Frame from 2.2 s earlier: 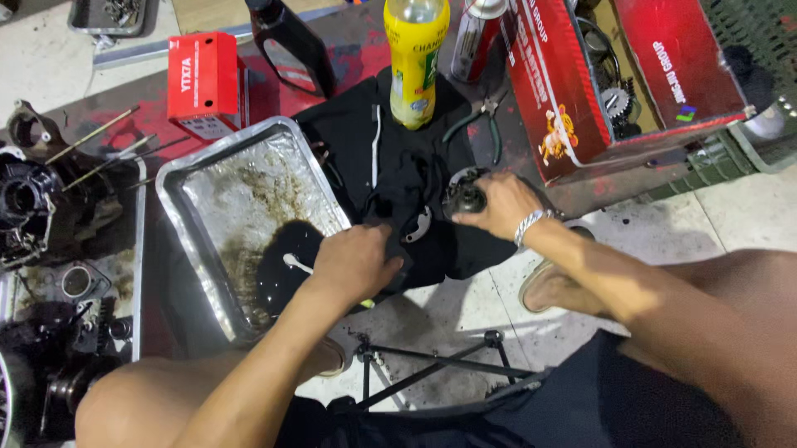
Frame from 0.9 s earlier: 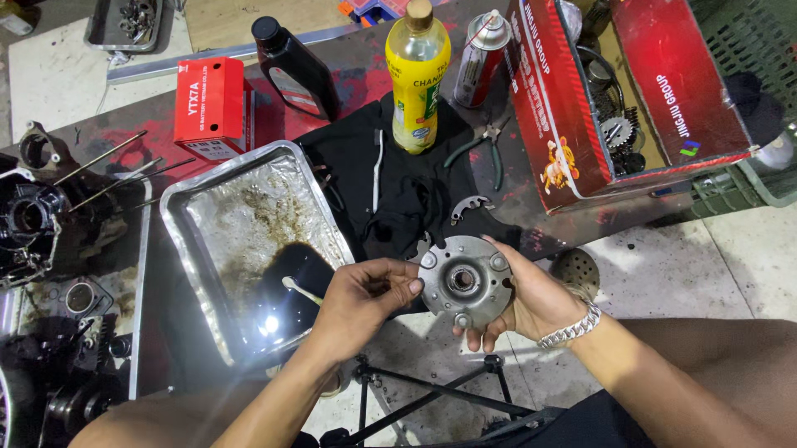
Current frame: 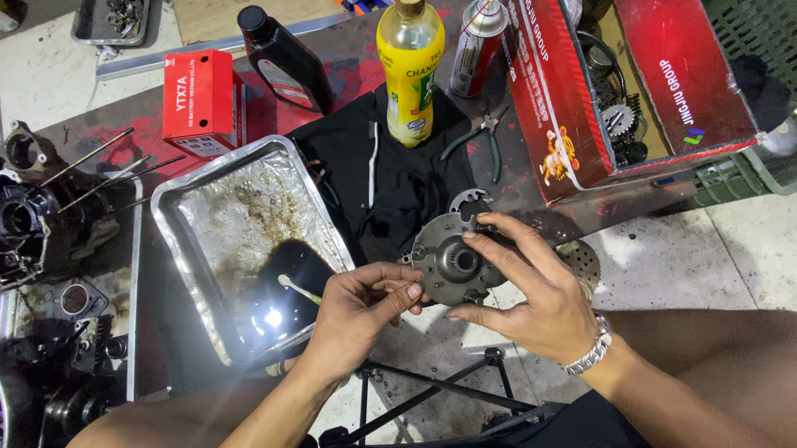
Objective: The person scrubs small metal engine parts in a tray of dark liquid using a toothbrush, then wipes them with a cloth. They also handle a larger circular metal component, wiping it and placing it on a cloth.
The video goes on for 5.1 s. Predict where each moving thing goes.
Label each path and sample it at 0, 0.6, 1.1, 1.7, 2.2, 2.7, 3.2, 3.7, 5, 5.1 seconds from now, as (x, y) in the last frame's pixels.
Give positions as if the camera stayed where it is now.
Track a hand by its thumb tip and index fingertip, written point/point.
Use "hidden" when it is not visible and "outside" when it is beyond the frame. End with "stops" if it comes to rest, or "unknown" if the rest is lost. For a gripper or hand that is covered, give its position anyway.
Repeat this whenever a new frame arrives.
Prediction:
round metal clutch plate: (458, 260) (453, 262) (453, 262) (452, 264) (448, 266) (449, 289) (467, 271) (464, 264) (447, 267) (447, 267)
left hand: (418, 292)/(423, 279) (413, 292)/(418, 280) (412, 291)/(417, 280) (425, 297)/(416, 285) (426, 297)/(412, 287) (431, 323)/(425, 307) (406, 286)/(401, 265) (408, 285)/(404, 272) (411, 334)/(404, 321) (393, 351)/(384, 339)
right hand: (455, 320)/(470, 236) (462, 318)/(484, 220) (461, 319)/(485, 221) (459, 320)/(485, 220) (454, 320)/(483, 228) (458, 326)/(456, 238) (471, 301)/(477, 241) (469, 301)/(470, 231) (496, 313)/(488, 284) (473, 319)/(467, 292)

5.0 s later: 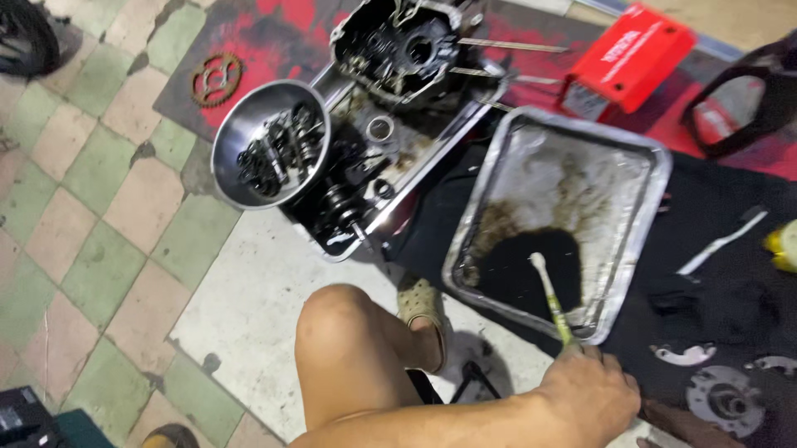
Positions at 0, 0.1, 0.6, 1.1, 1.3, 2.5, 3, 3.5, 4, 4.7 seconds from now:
dark steel crankshaft: (339, 205) (339, 205) (339, 205) (346, 202) (362, 188) (349, 167) stops
flat black square part: hidden hidden hidden hidden hidden hidden (369, 233) (345, 241) (346, 232) hidden
left hand: (615, 407)/(607, 386) (597, 407)/(585, 384) (397, 341)/(395, 341) (354, 317)/(358, 311) (354, 318)/(359, 308) (322, 246)/(318, 240) (311, 238)/(305, 241) (326, 243)/(321, 241) (346, 232)/(349, 237) (513, 288)/(517, 275)
right hand: (644, 443)/(654, 411) (623, 427)/(634, 399) (401, 285)/(401, 286) (417, 247)/(416, 251) (437, 213)/(437, 216) (333, 241)/(337, 233) (374, 246)/(382, 241) (356, 243)/(362, 243) (348, 248)/(358, 238) (622, 443)/(644, 424)

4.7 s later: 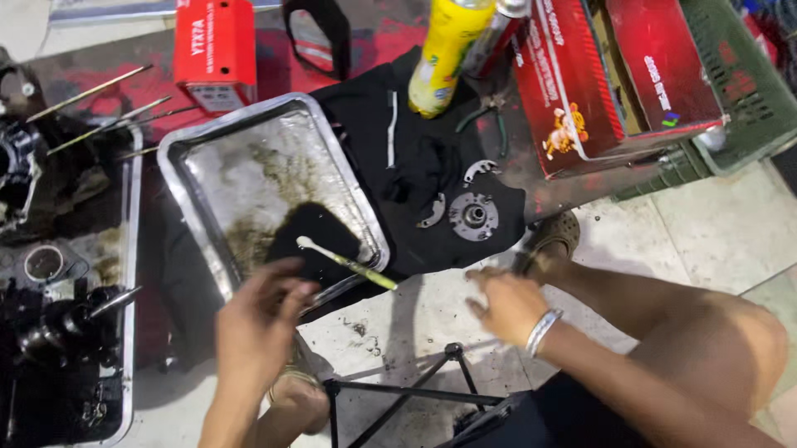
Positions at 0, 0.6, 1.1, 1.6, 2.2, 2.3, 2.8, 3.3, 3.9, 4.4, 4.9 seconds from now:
round metal clutch plate: (473, 217) (468, 204) (496, 224) (470, 245) (459, 257) (461, 256) (464, 254) (469, 215) (476, 221) stops
small black ring: hidden hidden (417, 260) (428, 262) (431, 268) (432, 267) (427, 261) (418, 261) hidden hidden hidden
left hand: (306, 289)/(302, 275) (413, 271)/(410, 263) (416, 263)/(414, 256) (421, 265)/(421, 257) (426, 270)/(424, 265) (426, 268)/(424, 263) (419, 262)/(420, 270) (409, 260)/(408, 265) (318, 237)/(318, 229) (50, 413)/(59, 401) (132, 447)/(137, 439)
right hand: (468, 301)/(469, 277) (464, 239)/(467, 194) (536, 208)/(475, 209) (512, 214)/(446, 234) (498, 226)/(439, 245) (498, 226)/(440, 246) (502, 227)/(443, 245) (461, 248)/(469, 203) (477, 201)/(490, 170) (506, 178)/(506, 163) (272, 378)/(272, 361)

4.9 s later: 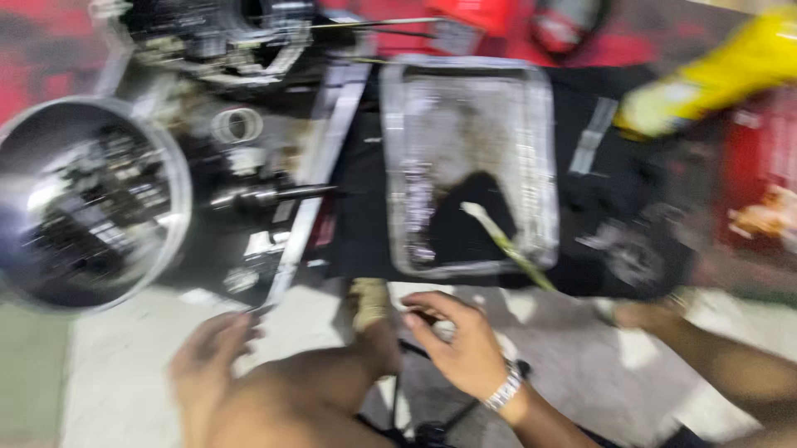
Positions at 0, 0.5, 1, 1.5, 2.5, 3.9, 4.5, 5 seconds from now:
round steel bowl of gears: (85, 202) (85, 202) (85, 202) (85, 202) (85, 202) (85, 202) (85, 202) (90, 227)
flat black square part: hidden (263, 273) (263, 273) (263, 273) (263, 273) (299, 268) (329, 159) hidden
left hand: (242, 322)/(244, 316) (222, 339)/(219, 333) (214, 339)/(211, 335) (218, 318)/(214, 310) (257, 296)/(239, 273) (229, 284)/(229, 269) (211, 267)/(211, 255) (161, 291)/(194, 279)
right hand: (410, 322)/(409, 304) (284, 304)/(281, 279) (254, 288)/(245, 253) (294, 275)/(277, 235) (296, 272)/(280, 236) (286, 268)/(285, 234) (325, 185)/(329, 159) (335, 139)/(355, 158)

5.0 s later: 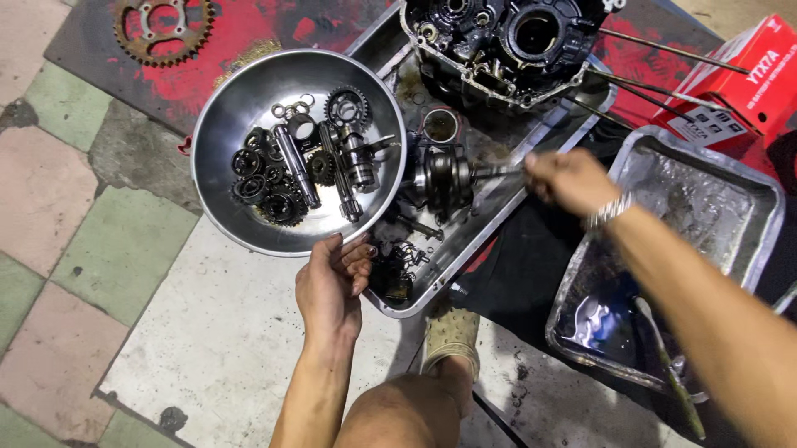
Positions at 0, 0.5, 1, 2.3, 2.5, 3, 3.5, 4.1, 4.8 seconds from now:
dark steel crankshaft: (442, 178) (441, 160) (448, 157) (470, 170) stops
round steel bowl of gears: (299, 152) (288, 148) (284, 142) stops
bunch of small metal pins: hidden hidden hidden (458, 283) (459, 285) hidden hidden (484, 262) (478, 271)
left hand: (331, 237)/(358, 238) (333, 239)/(357, 239) (396, 235)/(406, 205) (402, 254)/(403, 220) (402, 244)/(398, 231) (402, 214)/(401, 218) (404, 212)/(403, 214) (420, 227)/(411, 215) (419, 230)/(421, 212)
right hand: (526, 159)/(530, 184) (513, 110)/(512, 138) (511, 120)/(505, 132) (467, 289)/(466, 280) (465, 295)/(465, 284) (433, 235)/(434, 240) (439, 240)/(438, 235) (489, 266)/(482, 249) (486, 278)/(473, 267)

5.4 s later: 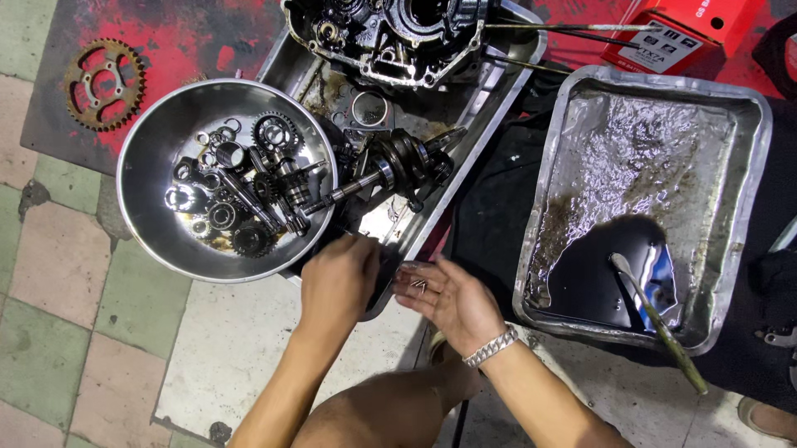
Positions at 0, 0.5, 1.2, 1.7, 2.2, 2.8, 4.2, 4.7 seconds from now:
bunch of small metal pins: (418, 285) (434, 281) (513, 341) (696, 435) outside outside hidden outside
left hand: (375, 257)/(374, 250) (371, 222)/(370, 220) (495, 352)/(528, 319) (622, 422)/(652, 388) outside/(792, 362) outside (677, 327)/(661, 287) outside
right hand: (443, 256)/(406, 269) (471, 248)/(418, 262) (582, 298)/(497, 305) (767, 376)/(644, 375) outside/(727, 396) outside (632, 302)/(632, 295) outside

